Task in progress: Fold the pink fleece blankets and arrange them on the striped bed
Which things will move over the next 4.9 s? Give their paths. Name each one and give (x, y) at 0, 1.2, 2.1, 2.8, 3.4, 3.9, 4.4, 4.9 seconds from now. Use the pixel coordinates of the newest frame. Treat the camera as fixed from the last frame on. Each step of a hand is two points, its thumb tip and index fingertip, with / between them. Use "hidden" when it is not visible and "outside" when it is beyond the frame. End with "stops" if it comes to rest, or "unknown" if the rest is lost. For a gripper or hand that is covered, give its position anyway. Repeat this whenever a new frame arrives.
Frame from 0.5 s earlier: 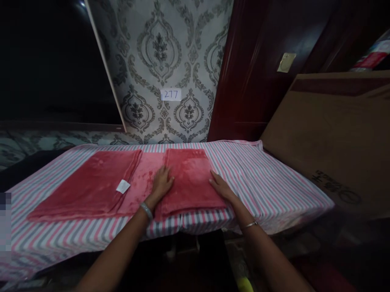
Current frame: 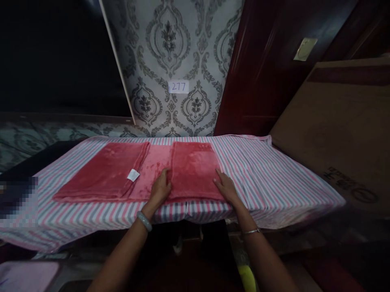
left hand: (169, 182)/(171, 170) (190, 187)/(191, 175) (184, 164)/(183, 156) (182, 152)/(182, 147) (181, 148)/(182, 145) (184, 173)/(185, 163) (185, 171)/(185, 161) (191, 189)/(191, 176)
right hand: (214, 179)/(214, 169) (219, 183)/(219, 174) (206, 160)/(207, 154) (191, 150)/(193, 146) (211, 150)/(214, 147) (187, 169)/(186, 160) (218, 175)/(220, 168) (197, 186)/(195, 175)

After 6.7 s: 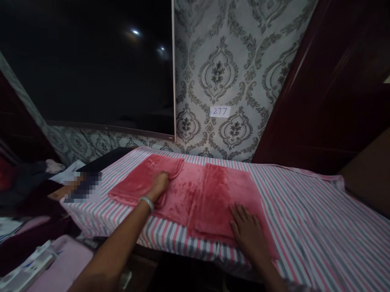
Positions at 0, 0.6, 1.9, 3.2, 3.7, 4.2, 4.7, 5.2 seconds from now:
pink fleece blanket: (182, 193) (185, 191) (188, 197) (189, 199) (189, 200) (187, 197) (186, 191) (187, 189)
left hand: (165, 178)/(170, 176) (178, 173)/(179, 175) (175, 186)/(174, 177) (169, 193)/(170, 180) (151, 185)/(149, 175) (152, 188)/(150, 176) (151, 183)/(148, 174) (223, 207)/(223, 192)
right hand: (233, 222)/(230, 207) (233, 222)/(230, 207) (178, 174)/(182, 167) (178, 175)/(183, 168) (167, 176)/(173, 163) (154, 194)/(158, 178) (194, 192)/(194, 179) (229, 195)/(229, 185)

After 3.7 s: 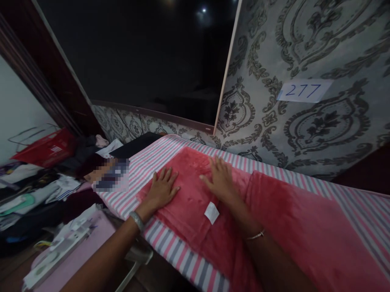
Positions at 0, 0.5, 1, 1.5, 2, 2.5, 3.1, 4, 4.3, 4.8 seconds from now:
pink fleece blanket: (227, 217) (224, 212) (221, 201) (226, 202) (226, 201) (223, 200) (219, 199) (227, 207) (229, 211) (231, 214)
left hand: (179, 184)/(177, 171) (179, 188)/(177, 171) (178, 182)/(175, 169) (291, 255)/(289, 226) (300, 210)/(294, 188) (295, 194)/(287, 177) (284, 197)/(270, 180) (265, 260)/(267, 234) (253, 284)/(255, 250) (200, 235)/(201, 220)
right hand: (199, 177)/(207, 161) (181, 199)/(187, 177) (241, 216)/(240, 193) (299, 232)/(299, 213) (297, 230)/(297, 212) (320, 199)/(317, 186) (303, 201)/(304, 190) (308, 203)/(306, 192) stops

